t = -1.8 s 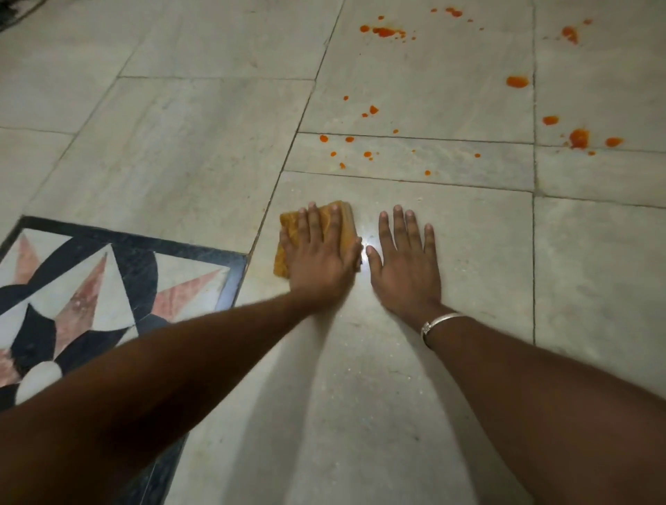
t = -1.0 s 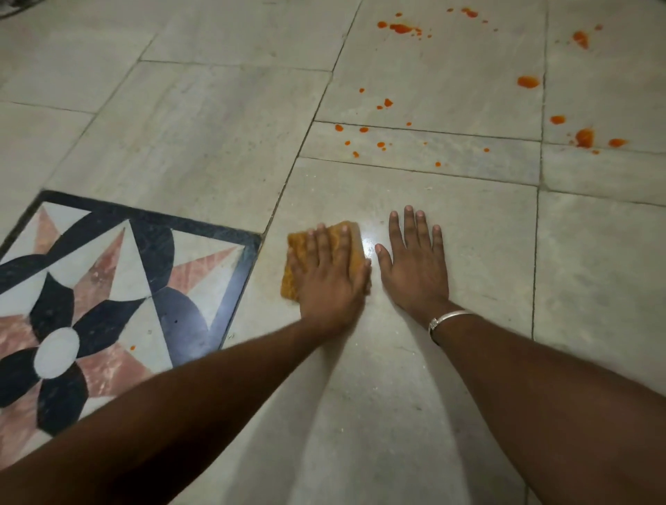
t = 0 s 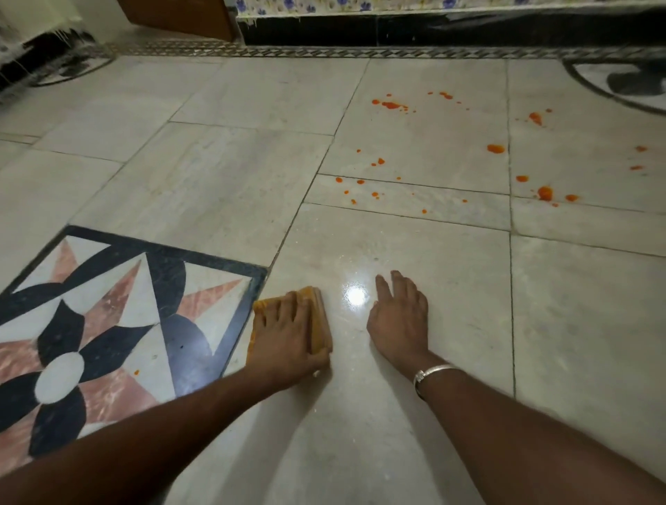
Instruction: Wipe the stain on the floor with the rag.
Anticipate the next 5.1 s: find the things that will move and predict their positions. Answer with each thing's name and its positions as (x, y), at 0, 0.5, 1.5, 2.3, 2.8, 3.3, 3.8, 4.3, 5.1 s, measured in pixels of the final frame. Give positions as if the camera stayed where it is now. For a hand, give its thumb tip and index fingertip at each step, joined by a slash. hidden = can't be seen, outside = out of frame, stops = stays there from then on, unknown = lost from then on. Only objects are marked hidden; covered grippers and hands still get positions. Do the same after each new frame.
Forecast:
orange-yellow rag: (290, 328) (313, 344) outside (643, 42) outside outside (647, 194) (639, 211) (650, 198)
left hand: (332, 348)/(303, 289) (336, 316)/(334, 311) outside outside outside outside (646, 163)/(631, 165) outside outside
right hand: (379, 305)/(381, 276) (342, 309)/(330, 293) outside outside outside outside (664, 183)/outside outside outside

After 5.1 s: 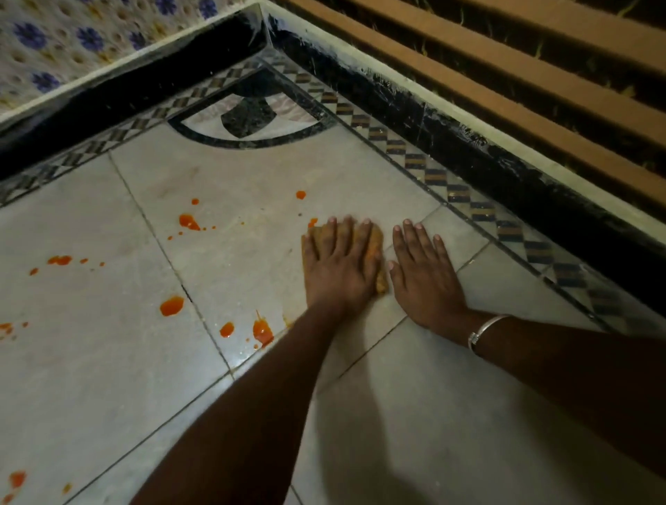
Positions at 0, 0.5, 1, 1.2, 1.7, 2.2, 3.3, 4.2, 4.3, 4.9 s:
orange-yellow rag: (344, 260) (314, 260) (301, 294) (327, 282) (303, 273) (290, 263) (267, 319) (260, 329) (227, 337) (266, 390)
left hand: (375, 252)/(363, 221) (340, 252)/(324, 223) (328, 279)/(300, 253) (358, 269)/(340, 237) (333, 257)/(307, 231) (306, 260)/(305, 255) (301, 298)/(275, 270) (290, 302)/(251, 282) (254, 307)/(215, 289) (289, 356)/(246, 340)
right hand: (393, 261)/(401, 229) (395, 262)/(401, 229) (380, 269)/(390, 231) (378, 273)/(381, 236) (379, 273)/(380, 237) (371, 272)/(376, 234) (320, 293)/(315, 258) (318, 298)/(312, 264) (317, 303)/(310, 267) (323, 301)/(309, 271)

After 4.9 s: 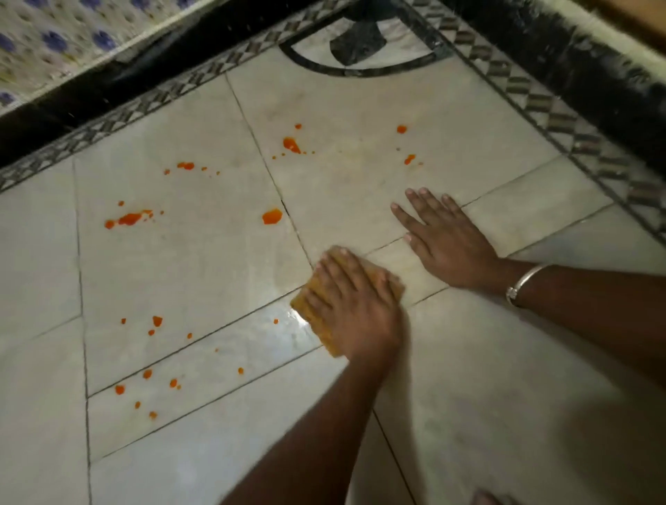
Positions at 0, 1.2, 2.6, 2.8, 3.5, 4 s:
orange-yellow rag: (346, 300) (317, 286) (220, 328) (255, 365) (219, 328) (211, 339)
left hand: (371, 276)/(334, 255) (332, 301)/(323, 279) (239, 299)/(212, 278) (271, 328)/(238, 313) (240, 301)/(214, 280) (222, 308)/(191, 296)
right hand: (410, 234)/(401, 205) (385, 249)/(374, 215) (300, 279)/(291, 246) (298, 282)/(292, 244) stops

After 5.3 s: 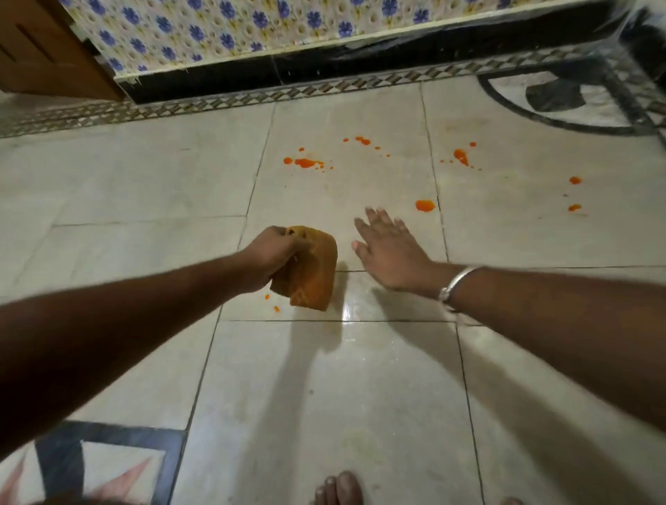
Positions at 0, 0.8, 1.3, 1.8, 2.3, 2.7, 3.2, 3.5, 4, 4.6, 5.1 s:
orange-yellow rag: (306, 268) (295, 302) (293, 299) (283, 290) (272, 288) (254, 296) (271, 258) (291, 253) (283, 243) (278, 251) (288, 245)
left hand: (305, 252)/(306, 257) (321, 297)/(308, 269) (324, 292)/(309, 263) (309, 281)/(292, 255) (295, 275)/(275, 254) (287, 303)/(261, 274) (267, 246)/(268, 240) (266, 224)/(251, 218) (309, 232)/(301, 209) (305, 234)/(279, 218) (316, 228)/(292, 210)
right hand: (353, 241)/(357, 215) (336, 279)/(344, 250) (337, 278)/(343, 251) (339, 279)/(345, 252) (336, 282)/(344, 253) (336, 279)/(343, 252) (338, 275)/(343, 248) (340, 248)/(348, 221) (334, 249)/(343, 222) stops

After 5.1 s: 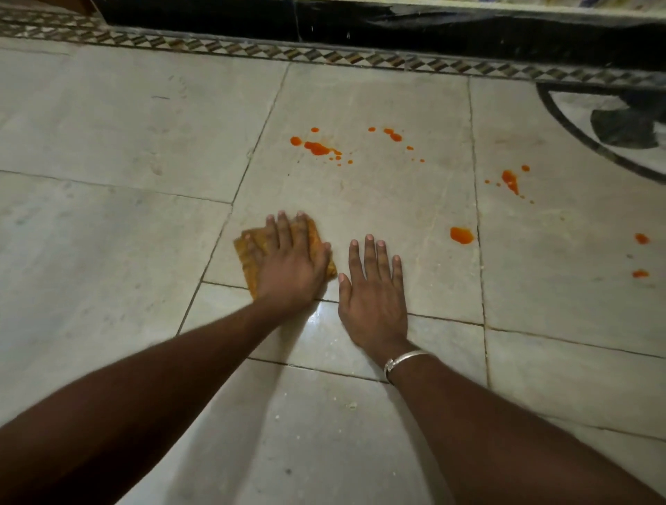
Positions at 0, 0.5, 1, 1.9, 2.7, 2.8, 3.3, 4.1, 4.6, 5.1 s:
orange-yellow rag: (284, 257) (294, 257) (283, 258) (219, 265) (246, 242) (262, 227) (304, 233) (332, 246) (396, 129) outside
left hand: (325, 242)/(296, 211) (335, 246)/(312, 212) (325, 247)/(301, 213) (268, 254)/(227, 221) (242, 218)/(247, 225) (249, 202)/(257, 212) (274, 195)/(286, 216) (352, 255)/(351, 231) (372, 54)/(390, 46) outside
right hand: (345, 275)/(359, 241) (348, 276)/(359, 242) (346, 276)/(358, 241) (346, 276)/(357, 239) (255, 257)/(277, 180) (241, 260)/(268, 171) (319, 235)/(303, 217) (358, 181)/(322, 204) (411, 88)/(413, 69) outside

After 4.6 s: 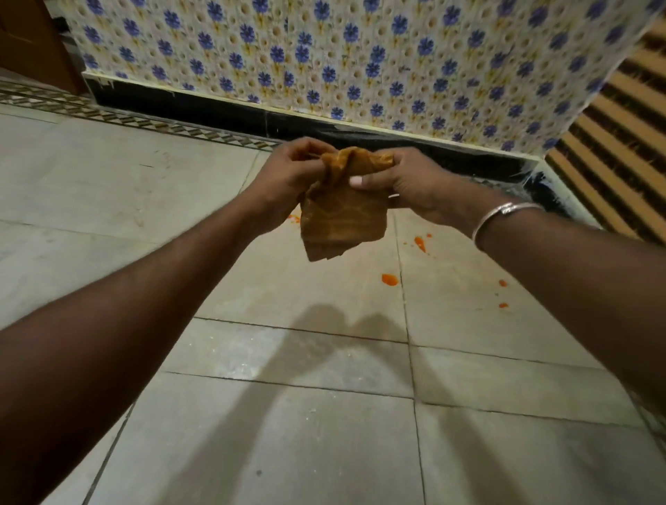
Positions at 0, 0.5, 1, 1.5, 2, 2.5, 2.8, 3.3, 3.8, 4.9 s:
orange-yellow rag: (343, 203) (412, 108) (390, 138) (480, 200) (529, 269) (507, 297) (496, 283) (485, 276) (478, 278) (497, 290)
left hand: (331, 166)/(339, 162) (396, 109)/(391, 95) (380, 112)/(365, 120) (475, 177)/(461, 165) (523, 248)/(518, 240) (537, 294)/(535, 278) (528, 287)/(520, 267) (514, 274)/(502, 254) (507, 275)/(491, 253) (531, 295)/(520, 273)
right hand: (351, 184)/(351, 174) (428, 76)/(426, 69) (397, 107)/(404, 98) (497, 177)/(502, 173) (552, 254)/(548, 256) (541, 303)/(547, 292) (538, 309)/(554, 295) (539, 309)/(553, 297) (538, 308)/(552, 297) (533, 307)/(550, 296)

